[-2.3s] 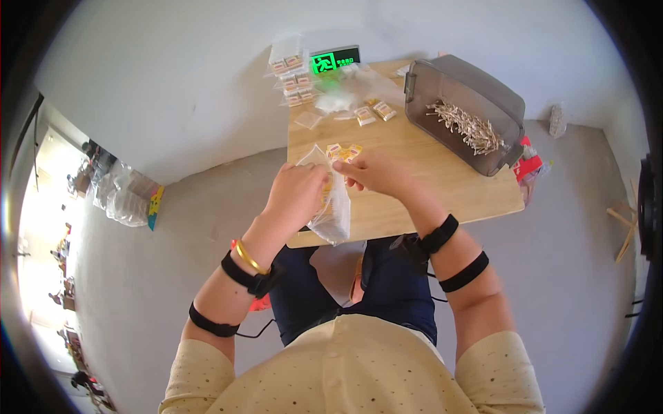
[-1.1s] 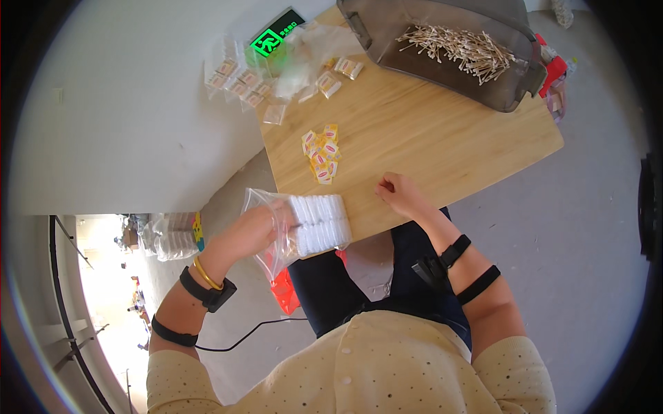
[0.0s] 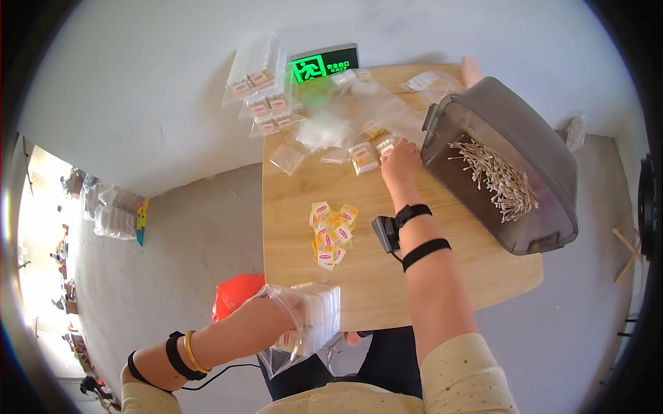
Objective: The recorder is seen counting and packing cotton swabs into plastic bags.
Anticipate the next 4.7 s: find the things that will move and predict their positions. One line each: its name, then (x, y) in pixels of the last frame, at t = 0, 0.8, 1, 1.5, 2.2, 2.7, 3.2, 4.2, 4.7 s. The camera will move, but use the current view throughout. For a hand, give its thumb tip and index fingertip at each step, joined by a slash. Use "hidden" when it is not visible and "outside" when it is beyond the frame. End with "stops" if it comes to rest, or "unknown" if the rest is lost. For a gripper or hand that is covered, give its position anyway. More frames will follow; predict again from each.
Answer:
large clear zip bag of swab packs: (306, 321) (302, 321) (289, 336) (297, 334) (300, 325) (297, 326) (301, 316) (311, 320) (305, 319)
small cotton swab pack with yellow label: (387, 147) (403, 237) (405, 248) (259, 327) (279, 288) (279, 301) hidden hidden hidden
small cotton swab pack with yellow label: (363, 157) (408, 245) (411, 264) (276, 327) (290, 297) (293, 310) hidden hidden hidden
left hand: (280, 326)/(300, 321) (292, 324)/(292, 321) (281, 329)/(270, 324) (271, 319)/(268, 317) (265, 317)/(266, 318) (262, 317)/(262, 317) (302, 320)/(302, 304) (295, 328)/(294, 302) (290, 317)/(283, 280)
right hand: (386, 155)/(399, 150) (407, 245)/(419, 220) (410, 268)/(427, 239) (293, 326)/(288, 304) (297, 281)/(301, 267) (288, 286)/(294, 274) (311, 283)/(327, 280) (295, 279)/(312, 279) (279, 275)/(296, 279)

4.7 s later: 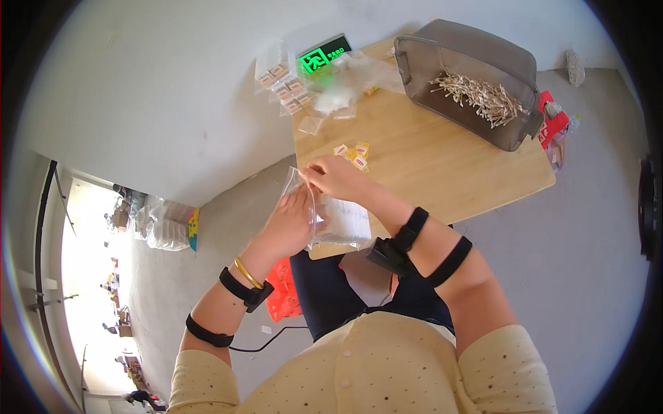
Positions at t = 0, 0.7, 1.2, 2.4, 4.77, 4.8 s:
large clear zip bag of swab packs: (331, 219) (318, 220) (313, 228) (358, 219) stops
left hand: (320, 221)/(311, 190) (293, 231)/(281, 200) (284, 247)/(278, 222) (335, 234)/(332, 227) stops
right hand: (304, 174)/(319, 182) (388, 221)/(391, 228) (363, 227)/(363, 214) (348, 244)/(342, 208) (369, 226)/(361, 211) (369, 226)/(361, 210)

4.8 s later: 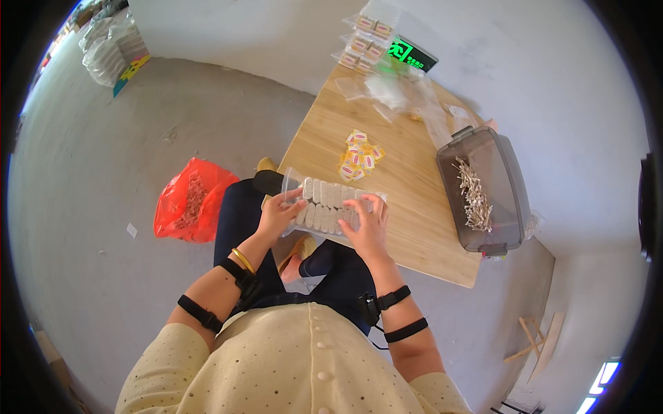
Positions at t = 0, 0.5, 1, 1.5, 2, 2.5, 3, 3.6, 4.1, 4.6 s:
large clear zip bag of swab packs: (331, 207) (331, 207) (333, 206) (338, 209) (339, 209) (334, 208) (333, 208) (335, 218) stops
left hand: (306, 202)/(302, 191) (305, 202)/(301, 191) (307, 203)/(303, 192) (304, 200)/(304, 194) (300, 196)/(300, 201) (293, 191)/(282, 196) (294, 178)/(283, 191) (299, 186)/(293, 194) (301, 187)/(291, 196) (297, 186)/(288, 198)
right hand: (343, 223)/(348, 205) (335, 220)/(341, 200) (324, 219)/(329, 199) (310, 213)/(314, 191) (380, 213)/(395, 202) (374, 212)/(375, 208) (388, 204)/(376, 198) (383, 204)/(374, 200) (386, 210)/(382, 208) (396, 210)/(385, 210)

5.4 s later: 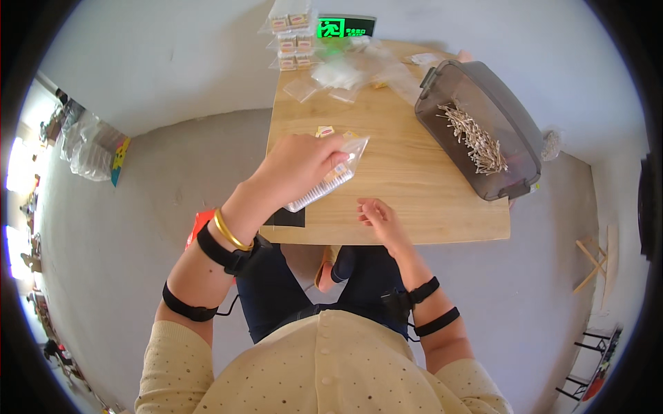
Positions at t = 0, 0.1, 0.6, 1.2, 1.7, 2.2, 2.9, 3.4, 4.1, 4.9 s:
large clear zip bag of swab packs: (331, 176) (334, 182) (315, 177) (309, 167) (312, 164) (308, 173) stops
small cotton swab pack with yellow label: hidden hidden hidden (323, 150) (330, 151) (325, 190) (356, 361) (353, 388) (348, 399) (349, 384)
left hand: (338, 156)/(330, 155) (342, 165)/(333, 161) (310, 196)/(315, 177) (323, 207)/(318, 178) (327, 200)/(317, 177) (325, 231)/(290, 168) (329, 345)/(334, 351) (338, 379)/(340, 383) (336, 387)/(338, 393) (343, 371)/(334, 365)
right hand: (366, 204)/(358, 204) (380, 196)/(373, 194) (337, 151)/(333, 147) (327, 156)/(318, 138) (334, 155)/(325, 136) (354, 201)/(360, 161) (351, 364)/(365, 353) (352, 392)/(369, 385) (356, 400)/(359, 401) (344, 390)/(340, 395)

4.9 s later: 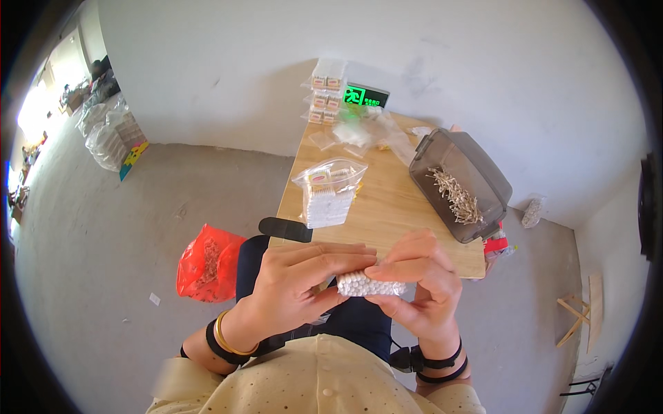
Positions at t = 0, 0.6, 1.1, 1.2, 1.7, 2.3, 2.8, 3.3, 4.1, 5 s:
small cotton swab pack with yellow label: (371, 284) (369, 290) (358, 274) (352, 262) (341, 250) (345, 250) (342, 249) (342, 253) (356, 247) (356, 245)
left hand: (362, 288)/(361, 264) (352, 291)/(361, 269) (348, 274)/(353, 255) (345, 269)/(347, 249) (332, 251)/(325, 230) (327, 254)/(318, 228) (328, 243)/(332, 221) (334, 261)/(331, 230) (353, 258)/(346, 232) (321, 233)/(351, 233)
right hand: (365, 295)/(371, 271) (360, 307)/(359, 270) (362, 300)/(357, 240) (358, 288)/(358, 241) (350, 265)/(352, 248) (367, 248)/(364, 246) (355, 256)/(364, 231) (356, 267)/(367, 245) (386, 234)/(374, 236) (369, 250)/(374, 232)

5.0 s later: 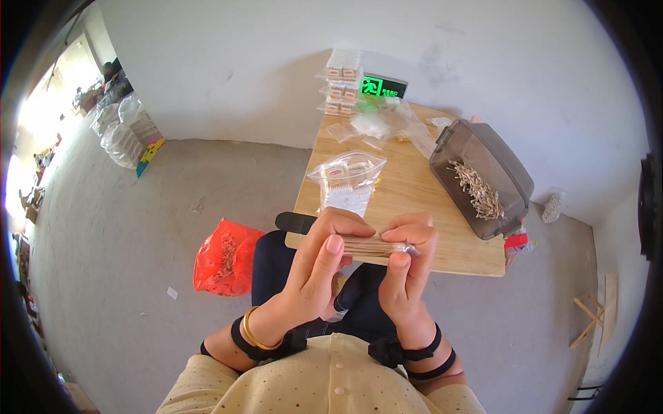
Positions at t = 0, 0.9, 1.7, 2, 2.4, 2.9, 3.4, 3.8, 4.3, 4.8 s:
small cotton swab pack with yellow label: (371, 247) (353, 235) (382, 272) (379, 281) (375, 283) (374, 281) (371, 280) (373, 277) (367, 282) (366, 283)
left hand: (332, 236)/(366, 234) (369, 250)/(368, 222) (364, 282)/(363, 254) (362, 289)/(360, 264) (356, 289)/(359, 264) (349, 285)/(362, 261) (347, 284)/(357, 261) (347, 283)/(352, 258) (359, 284)/(354, 262) (353, 281)/(352, 261)
right hand: (385, 253)/(390, 233) (385, 252)/(400, 214) (377, 284)/(379, 253) (376, 292)/(379, 261) (373, 290)/(382, 265) (373, 291)/(378, 265) (371, 287)/(373, 262) (371, 288)/(371, 259) (367, 292)/(364, 263) (366, 291)/(365, 264)

